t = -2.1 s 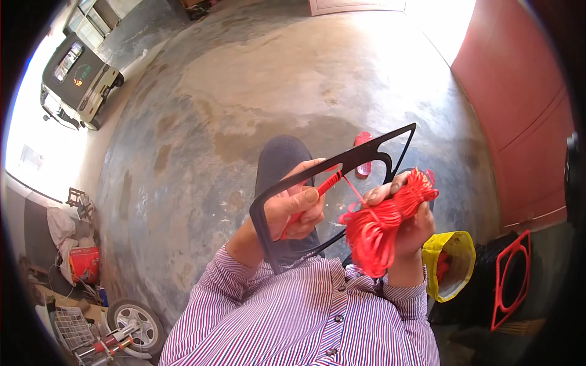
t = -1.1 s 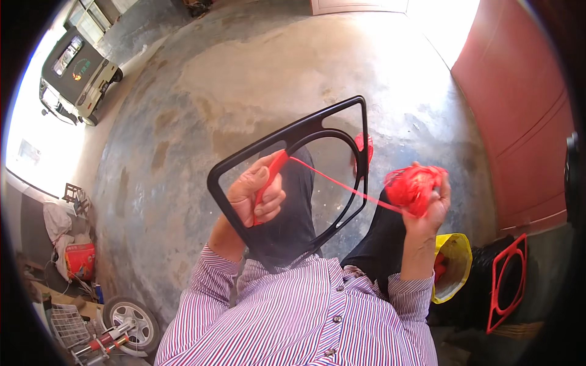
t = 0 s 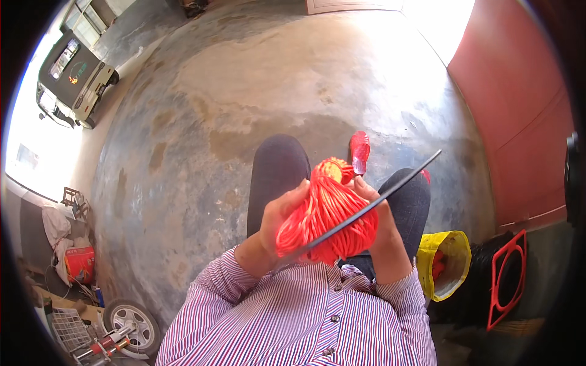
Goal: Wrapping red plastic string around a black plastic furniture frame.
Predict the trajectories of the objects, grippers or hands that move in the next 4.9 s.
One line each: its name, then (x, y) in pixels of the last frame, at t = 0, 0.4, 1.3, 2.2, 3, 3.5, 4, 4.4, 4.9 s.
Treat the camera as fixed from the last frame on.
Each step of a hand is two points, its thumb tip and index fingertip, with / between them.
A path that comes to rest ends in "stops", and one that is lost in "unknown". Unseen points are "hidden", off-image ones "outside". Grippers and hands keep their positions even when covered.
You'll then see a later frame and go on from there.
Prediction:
black plastic frame: (353, 218) (348, 210) (315, 192) (304, 188) (322, 198) (332, 195) (338, 193) (374, 243) (331, 203)
bundle of red plastic string: (330, 215) (343, 170) (440, 211) (390, 208) (339, 201) (329, 228) (319, 212) (338, 242) (374, 216)
left hand: (300, 179)/(332, 178) (284, 169)/(353, 197) (275, 160)/(310, 154) (273, 169)/(295, 151) (302, 176)/(327, 164) (266, 155)/(333, 169) (302, 194)/(327, 183) (317, 193)/(354, 192) (277, 167)/(339, 176)
right hand: (363, 176)/(333, 179) (377, 166)/(360, 158) (467, 183)/(448, 183) (407, 191)/(388, 179) (348, 199)/(339, 174) (325, 251)/(335, 195) (352, 204)/(351, 201) (368, 203)/(327, 193) (398, 192)/(370, 179)

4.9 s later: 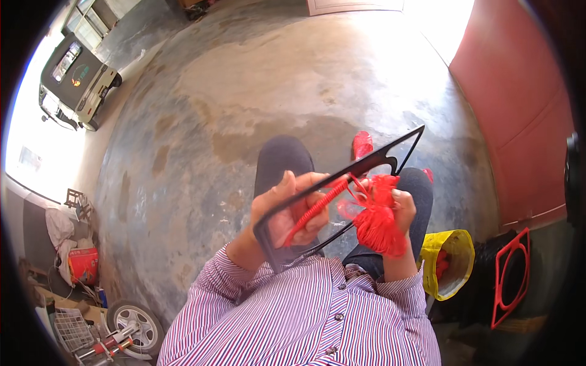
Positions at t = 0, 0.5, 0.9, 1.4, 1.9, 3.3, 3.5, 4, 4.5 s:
black plastic frame: (334, 201) (309, 192) (309, 191) (322, 194) (328, 195) (320, 195) (321, 194) (340, 192) (370, 233)
bundle of red plastic string: (377, 215) (426, 240) (391, 231) (346, 206) (350, 206) (363, 208) (348, 221) (327, 208) (345, 218)
left hand: (281, 166)/(341, 175) (283, 172)/(304, 152) (282, 165)/(301, 149) (301, 182)/(320, 163) (313, 186)/(333, 172) (295, 167)/(319, 154) (295, 169)/(320, 157) (322, 191)/(348, 186) (311, 179)/(348, 188)
right hand: (400, 190)/(373, 178) (462, 206)/(441, 214) (408, 197)/(385, 199) (346, 183)/(334, 173) (354, 178)/(343, 177) (378, 177)/(369, 173) (363, 228)/(343, 182) (356, 203)/(358, 189) (370, 184)/(336, 178)

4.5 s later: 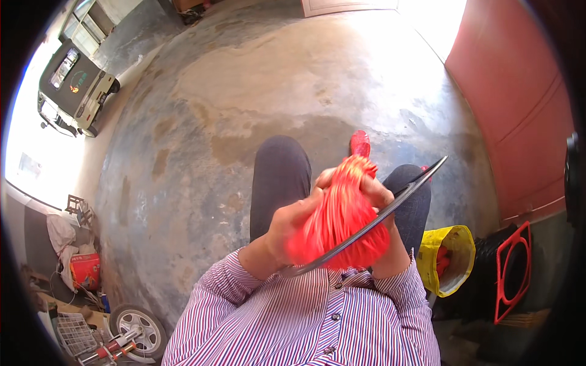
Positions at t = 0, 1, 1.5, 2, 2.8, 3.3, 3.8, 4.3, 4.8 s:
black plastic frame: (366, 229) (300, 187) (297, 188) (301, 189) (331, 187) (326, 190) (365, 223) (353, 210) (318, 194)
bundle of red plastic string: (341, 215) (423, 224) (376, 250) (383, 226) (314, 215) (309, 209) (335, 234) (342, 183) (399, 216)
left hand: (306, 177)/(343, 185) (263, 174)/(291, 154) (265, 173)/(286, 151) (261, 176)/(291, 156) (270, 160)/(331, 169) (292, 182)/(318, 175) (308, 204)/(342, 192) (283, 175)/(353, 204) (281, 173)/(323, 164)
right hand: (364, 180)/(330, 175) (448, 192)/(426, 193) (392, 221)/(362, 219) (399, 194)/(382, 194) (314, 219)/(337, 192) (362, 185)/(351, 181) (370, 190)/(315, 190) (378, 149)/(352, 145) (435, 195)/(404, 198)

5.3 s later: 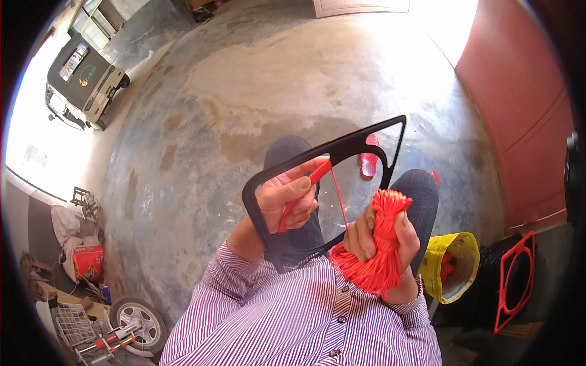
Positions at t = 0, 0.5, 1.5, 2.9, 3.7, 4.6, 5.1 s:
black plastic frame: (325, 195) (316, 192) (327, 165) (330, 181) (330, 186) (335, 187) (330, 187)
bundle of red plastic string: (377, 245) (377, 224) (337, 152) (349, 134) (395, 135) (370, 197) (365, 198)
left hand: (303, 176)/(325, 159) (285, 185)/(313, 160) (298, 199)/(313, 166) (297, 226)/(315, 200) (300, 223)/(319, 197) (307, 216)/(327, 197) (297, 206)/(314, 209)
right hand: (410, 208)/(373, 218) (399, 188)/(377, 189) (374, 135)/(356, 119) (370, 152)/(369, 145) (434, 146)/(418, 134) (400, 161)/(368, 169) (395, 163)/(366, 172)

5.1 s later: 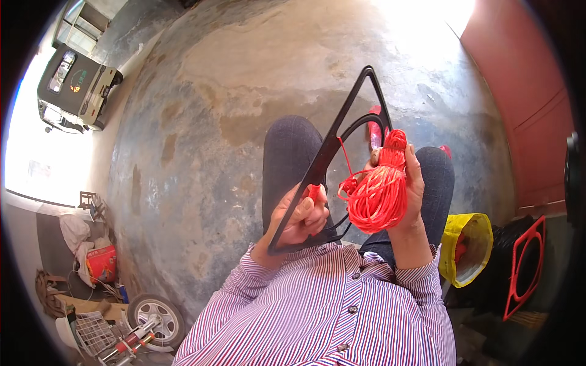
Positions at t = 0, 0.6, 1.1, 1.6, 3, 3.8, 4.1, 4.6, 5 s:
black plastic frame: (341, 174) (341, 175) (341, 179) (333, 185) (346, 185) (341, 186) (351, 187) (353, 187) (344, 184)
bundle of red plastic string: (380, 185) (376, 188) (373, 192) (342, 211) (342, 161) (308, 153) (321, 155) (345, 143) (392, 186)
left hand: (305, 199)/(324, 199) (314, 198)/(326, 183) (304, 196)/(325, 191) (313, 167)/(321, 158) (306, 189)/(308, 173) (301, 182)/(308, 163) (311, 189)/(319, 172) (312, 191)/(312, 184) (306, 180)/(307, 177)
right hand: (412, 145)/(380, 156) (409, 148)/(378, 158) (401, 153)/(373, 164) (369, 167)/(340, 173) (368, 140)/(359, 136) (348, 166)/(348, 147) (319, 172)/(332, 144) (351, 153)/(363, 132) (431, 175)/(398, 130)

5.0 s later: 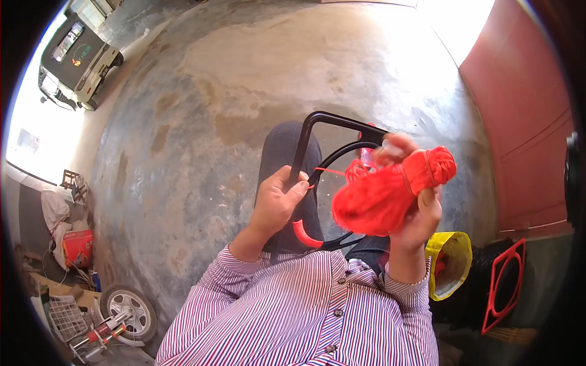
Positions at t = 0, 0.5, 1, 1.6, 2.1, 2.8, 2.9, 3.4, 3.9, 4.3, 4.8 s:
black plastic frame: (341, 190) (312, 182) (346, 194) (351, 195) (358, 206) (377, 209) (374, 201) (360, 191) (368, 194) (364, 192) (363, 189)
bundle of red plastic string: (392, 192) (401, 241) (345, 198) (341, 219) (346, 217) (368, 171) (347, 173) (335, 162) (362, 162) (456, 199) (389, 207)
left hand: (304, 183)/(306, 180) (270, 162)/(277, 167) (310, 181)/(312, 182) (317, 187)/(317, 191) (325, 201)/(327, 206) (343, 211)/(351, 197) (340, 202)/(348, 185) (331, 188)/(336, 172) (339, 191)/(341, 178) (334, 188)/(333, 183) (337, 183)/(337, 186)
right hand: (427, 184)/(400, 144) (428, 226)/(399, 203) (349, 188)/(338, 174) (336, 216)/(335, 204) (346, 206)/(345, 194) (373, 197)/(368, 160) (371, 192)/(365, 154) (342, 184)/(353, 158) (358, 177)/(373, 156) (491, 195)/(463, 165) (404, 190)/(387, 176)

